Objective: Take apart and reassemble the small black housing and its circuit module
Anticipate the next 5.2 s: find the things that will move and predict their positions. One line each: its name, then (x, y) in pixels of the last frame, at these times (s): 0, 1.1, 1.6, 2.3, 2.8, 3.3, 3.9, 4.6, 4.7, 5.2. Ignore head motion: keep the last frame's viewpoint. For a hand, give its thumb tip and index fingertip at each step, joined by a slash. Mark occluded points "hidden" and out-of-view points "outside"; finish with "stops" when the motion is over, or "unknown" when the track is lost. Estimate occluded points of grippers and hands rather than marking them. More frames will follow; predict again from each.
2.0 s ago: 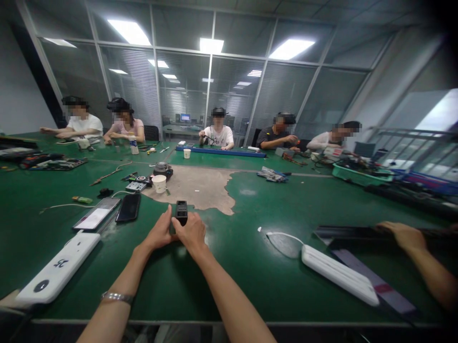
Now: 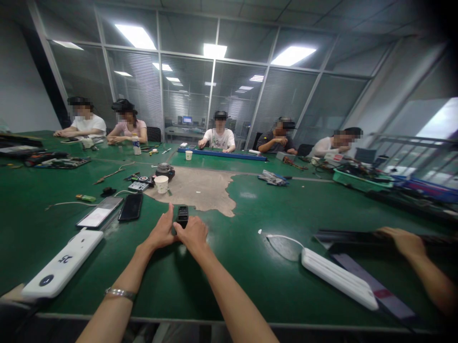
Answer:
small black housing: (182, 216) (211, 208) (215, 220) (207, 214) (185, 210) (182, 219) (183, 217) (220, 216) (220, 219) (218, 222)
right hand: (177, 224)/(187, 223) (206, 214)/(212, 214) (211, 228)/(218, 228) (204, 219)/(209, 222) (180, 216)/(187, 218) (177, 228)/(187, 225) (177, 223)/(186, 223) (217, 222)/(221, 222) (217, 225)/(221, 225) (214, 231)/(223, 230)

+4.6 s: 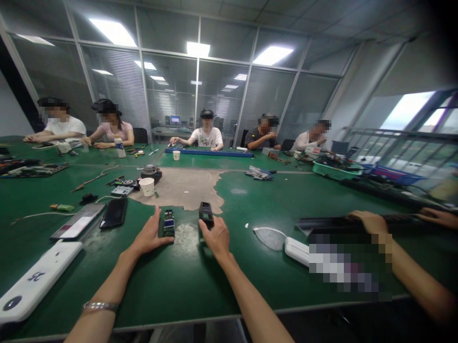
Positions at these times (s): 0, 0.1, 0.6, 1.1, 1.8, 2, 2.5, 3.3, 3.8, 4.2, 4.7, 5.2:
small black housing: (206, 214) (206, 217) (205, 221) (193, 213) (169, 216) (168, 220) (169, 221) (204, 210) (206, 217) (206, 219) (201, 216) (172, 212)
right hand: (203, 221)/(207, 220) (203, 224)/(208, 223) (201, 230)/(210, 228) (190, 219)/(195, 222) (163, 222)/(174, 222) (162, 230)/(173, 227) (162, 230)/(173, 227) (200, 215)/(205, 216) (202, 224)/(208, 225) (202, 228)/(213, 226) (198, 223)/(203, 223) (166, 220)/(175, 220)

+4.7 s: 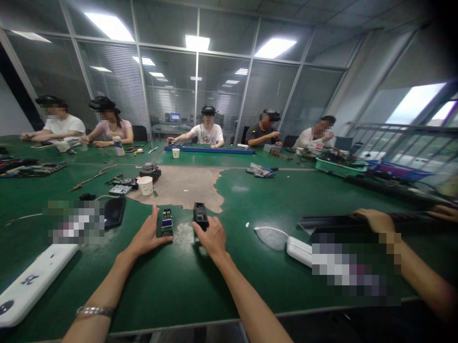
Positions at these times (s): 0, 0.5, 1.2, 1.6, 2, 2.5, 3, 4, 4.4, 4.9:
small black housing: (200, 215) (170, 212) (167, 221) (166, 219) (182, 202) (204, 215) (204, 218) (171, 212) (166, 214) (166, 221)
right hand: (196, 223)/(203, 223) (163, 221)/(173, 220) (161, 233)/(171, 230) (159, 229)/(170, 226) (177, 210)/(183, 211) (200, 221)/(206, 221) (199, 226)/(209, 225) (165, 219)/(174, 220) (159, 222)/(171, 220) (161, 233)/(172, 229)

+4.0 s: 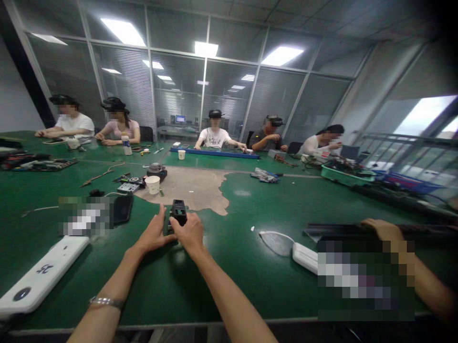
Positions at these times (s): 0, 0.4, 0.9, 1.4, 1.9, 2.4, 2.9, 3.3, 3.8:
small black housing: (179, 212) (174, 213) (174, 220) (174, 214) (207, 211) (210, 218) (210, 220) (197, 211) (175, 212)
right hand: (174, 218)/(181, 219) (167, 220)/(178, 220) (168, 232)/(178, 228) (167, 221)/(177, 220) (203, 217)/(208, 217) (206, 225)/(212, 224) (205, 227)/(213, 227) (194, 219)/(199, 221) (169, 220)/(179, 219)

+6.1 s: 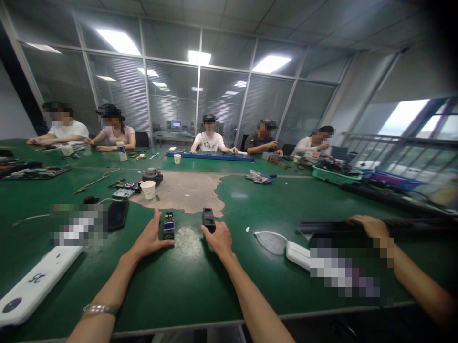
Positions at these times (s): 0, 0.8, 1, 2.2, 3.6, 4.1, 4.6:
small black housing: (208, 220) (209, 220) (208, 220) (167, 222) (204, 220) (204, 222) (186, 209)
right hand: (205, 226)/(210, 225) (205, 228)/(212, 228) (205, 227)/(210, 227) (162, 231)/(174, 229) (201, 227)/(206, 227) (200, 231)/(208, 229) (184, 216)/(189, 218)

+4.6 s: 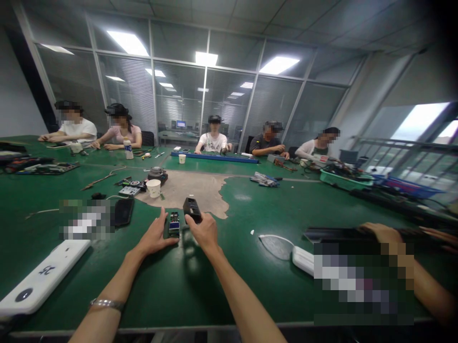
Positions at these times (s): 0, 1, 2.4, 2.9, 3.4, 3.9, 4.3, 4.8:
small black housing: (192, 209) (174, 223) (210, 223) (210, 223) (193, 212) (176, 215) (173, 223) (174, 224)
right hand: (189, 216)/(194, 218) (168, 235)/(180, 231) (206, 228)/(212, 229) (204, 231)/(214, 231) (190, 220)/(196, 222) (170, 221)/(180, 222) (167, 232)/(179, 229) (169, 235)/(180, 230)

